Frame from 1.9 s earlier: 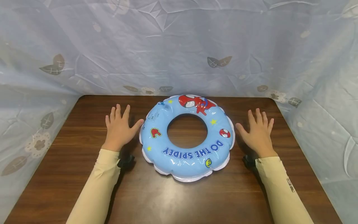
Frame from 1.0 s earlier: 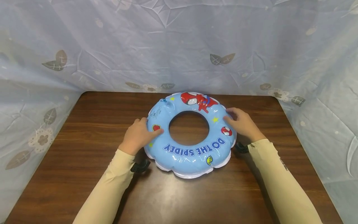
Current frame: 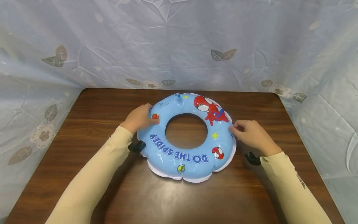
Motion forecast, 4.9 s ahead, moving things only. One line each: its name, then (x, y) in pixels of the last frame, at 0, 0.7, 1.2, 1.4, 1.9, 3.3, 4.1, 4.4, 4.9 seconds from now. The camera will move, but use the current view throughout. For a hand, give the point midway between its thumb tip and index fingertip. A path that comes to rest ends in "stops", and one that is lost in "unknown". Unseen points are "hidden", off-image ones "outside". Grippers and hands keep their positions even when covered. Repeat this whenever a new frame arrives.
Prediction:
left hand: (155, 114) (156, 108) (154, 121) (156, 117) (159, 107) (156, 121) (163, 118) stops
right hand: (229, 131) (230, 123) (226, 118) (227, 121) (227, 134) (215, 114) (219, 124) stops

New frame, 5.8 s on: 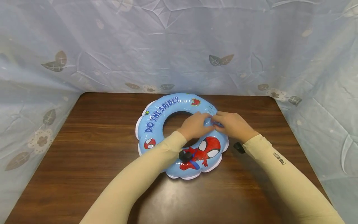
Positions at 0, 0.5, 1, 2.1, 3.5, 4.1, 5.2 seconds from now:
left hand: (212, 122) (212, 123) (212, 123) (211, 123) (214, 126) (213, 124) (217, 127)

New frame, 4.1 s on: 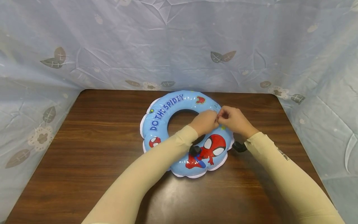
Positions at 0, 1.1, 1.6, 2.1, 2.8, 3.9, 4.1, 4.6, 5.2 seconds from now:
left hand: (215, 123) (218, 125) (218, 124) (217, 123) (217, 124) (222, 121) (222, 121) (187, 125) (167, 131)
right hand: (218, 118) (219, 125) (217, 127) (220, 123) (221, 119) (228, 113) (230, 111) (230, 120) (225, 135)

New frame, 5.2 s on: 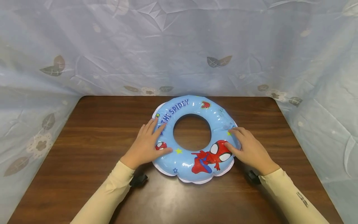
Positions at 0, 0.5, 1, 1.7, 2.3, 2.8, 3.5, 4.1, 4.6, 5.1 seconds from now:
left hand: (168, 136) (167, 137) (167, 138) (168, 136) (176, 139) stops
right hand: (226, 139) (224, 139) (223, 139) (222, 135) (217, 141) stops

